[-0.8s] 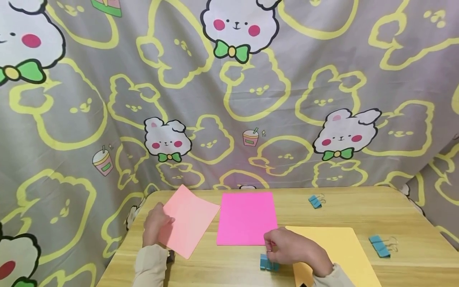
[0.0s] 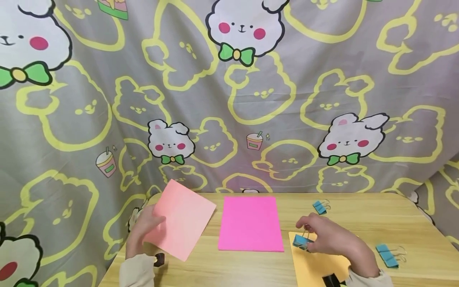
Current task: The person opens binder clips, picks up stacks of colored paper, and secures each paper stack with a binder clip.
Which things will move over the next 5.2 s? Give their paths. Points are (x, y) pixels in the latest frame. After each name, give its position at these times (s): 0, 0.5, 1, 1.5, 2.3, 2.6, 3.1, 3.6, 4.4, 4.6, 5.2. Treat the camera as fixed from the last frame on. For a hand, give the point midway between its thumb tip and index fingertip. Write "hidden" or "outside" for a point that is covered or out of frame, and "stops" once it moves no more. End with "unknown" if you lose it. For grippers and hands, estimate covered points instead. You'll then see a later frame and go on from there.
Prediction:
light pink paper stack: (181, 219) (181, 197) (181, 197) (184, 198) (185, 198) (185, 198) (185, 197) (187, 197) (199, 197) (204, 198) (218, 201)
blue binder clip: (303, 241) (312, 225) (314, 219) (316, 218) (319, 219) (320, 220) (322, 220) (326, 211) (317, 206) (312, 204) (301, 206)
left hand: (163, 216) (169, 203) (171, 206) (175, 207) (176, 209) (177, 209) (176, 209) (177, 209) (189, 208) (193, 208) (207, 209)
right hand: (303, 242) (315, 226) (318, 219) (319, 217) (320, 215) (321, 216) (323, 215) (328, 210) (324, 207) (320, 206) (311, 208)

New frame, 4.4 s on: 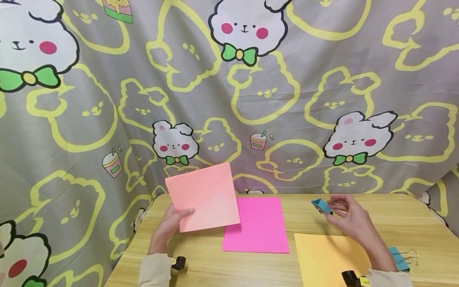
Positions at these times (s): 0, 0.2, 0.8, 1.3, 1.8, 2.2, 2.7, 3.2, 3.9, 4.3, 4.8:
light pink paper stack: (203, 198) (208, 198) (222, 201) (229, 202) (237, 205) (242, 209) (246, 210) (246, 211) (249, 213) (253, 216) (253, 215)
blue binder clip: (323, 206) (317, 205) (307, 207) (299, 210) (296, 212) (295, 213) (290, 210) (288, 212) (284, 212) stops
left hand: (194, 208) (198, 208) (211, 209) (217, 210) (225, 214) (230, 216) (233, 217) (234, 218) (236, 218) stops
right hand: (330, 208) (326, 207) (317, 209) (310, 211) (307, 212) (304, 212) (302, 212) (300, 215) (297, 215) (295, 214) (293, 214)

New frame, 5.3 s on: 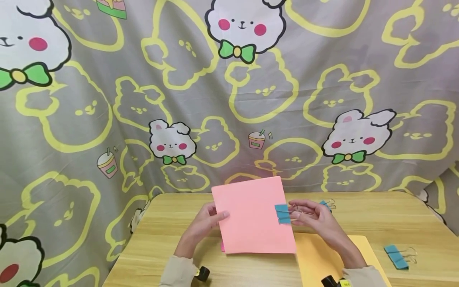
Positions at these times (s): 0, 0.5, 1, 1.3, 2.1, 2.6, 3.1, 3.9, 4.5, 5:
light pink paper stack: (253, 217) (261, 234) (260, 240) (256, 243) (202, 230) (186, 236) stops
magenta paper stack: (222, 248) (222, 248) (222, 248) (222, 248) (222, 248) (222, 248) (222, 248) (222, 248) (222, 248) (258, 223)
blue binder clip: (283, 214) (286, 220) (285, 223) (279, 221) (213, 198) (194, 206) (196, 210) stops
blue binder clip: (326, 205) (326, 205) (326, 205) (326, 205) (326, 205) (323, 209) (329, 210) (342, 212) stops
left hand: (230, 215) (228, 228) (243, 224) (243, 219) (185, 203) (168, 216) (170, 221) (169, 220) (212, 216) (234, 225)
right hand: (294, 209) (294, 212) (290, 214) (284, 214) (327, 200) (332, 206) (336, 207) (348, 206) stops

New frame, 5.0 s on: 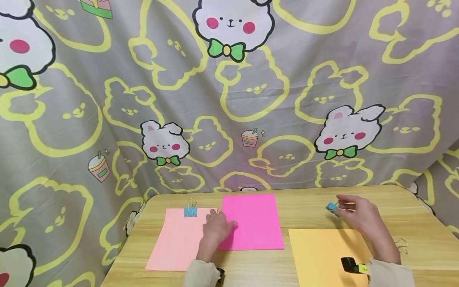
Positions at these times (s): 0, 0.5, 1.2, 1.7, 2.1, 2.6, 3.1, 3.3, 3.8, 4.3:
magenta paper stack: (251, 222) (255, 231) (251, 231) (254, 232) (252, 233) (235, 204) (232, 203) (230, 208) (227, 204) (229, 202)
blue binder clip: (333, 208) (331, 209) (326, 210) (326, 211) (325, 212) (324, 212) stops
left hand: (230, 224) (235, 231) (236, 229) (236, 222) (237, 213) (224, 199) (226, 199) (228, 201) (228, 204) (229, 206)
right hand: (339, 204) (337, 205) (332, 207) (331, 207) (331, 208) (331, 208) (330, 208) (329, 208) (328, 210) (326, 212)

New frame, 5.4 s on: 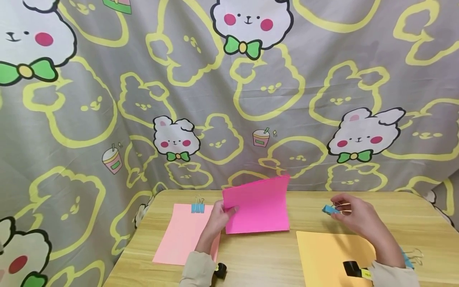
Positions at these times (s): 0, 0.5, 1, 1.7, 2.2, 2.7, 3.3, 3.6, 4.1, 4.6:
magenta paper stack: (257, 206) (254, 198) (253, 201) (257, 216) (249, 194) (253, 199) (253, 194) (255, 195) (256, 197) (257, 198)
blue binder clip: (330, 210) (326, 208) (325, 208) (325, 209) (326, 210) (325, 210) (324, 208) (321, 205) (315, 202) (312, 200)
right hand: (333, 211) (331, 208) (330, 208) (330, 209) (330, 210) (330, 210) (330, 209) (328, 205) (323, 203) (321, 198)

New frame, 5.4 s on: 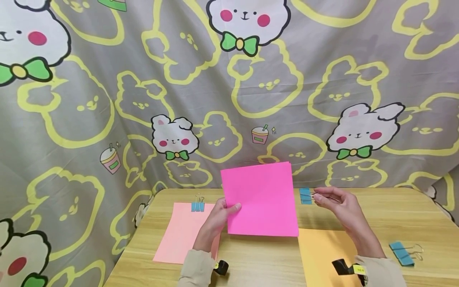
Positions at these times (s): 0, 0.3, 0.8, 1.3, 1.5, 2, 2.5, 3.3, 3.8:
magenta paper stack: (260, 199) (261, 199) (262, 199) (264, 200) (265, 200) (267, 201) (266, 201) (272, 227) (273, 252)
blue binder clip: (306, 196) (304, 196) (303, 196) (298, 197) (297, 197) (297, 197) (297, 197) (292, 206) (279, 224)
left hand: (243, 205) (244, 205) (245, 205) (247, 205) (248, 205) (249, 208) (249, 207) (240, 215) (256, 221)
right hand: (317, 195) (315, 195) (313, 196) (309, 196) (308, 196) (308, 195) (307, 195) (301, 199) (280, 214)

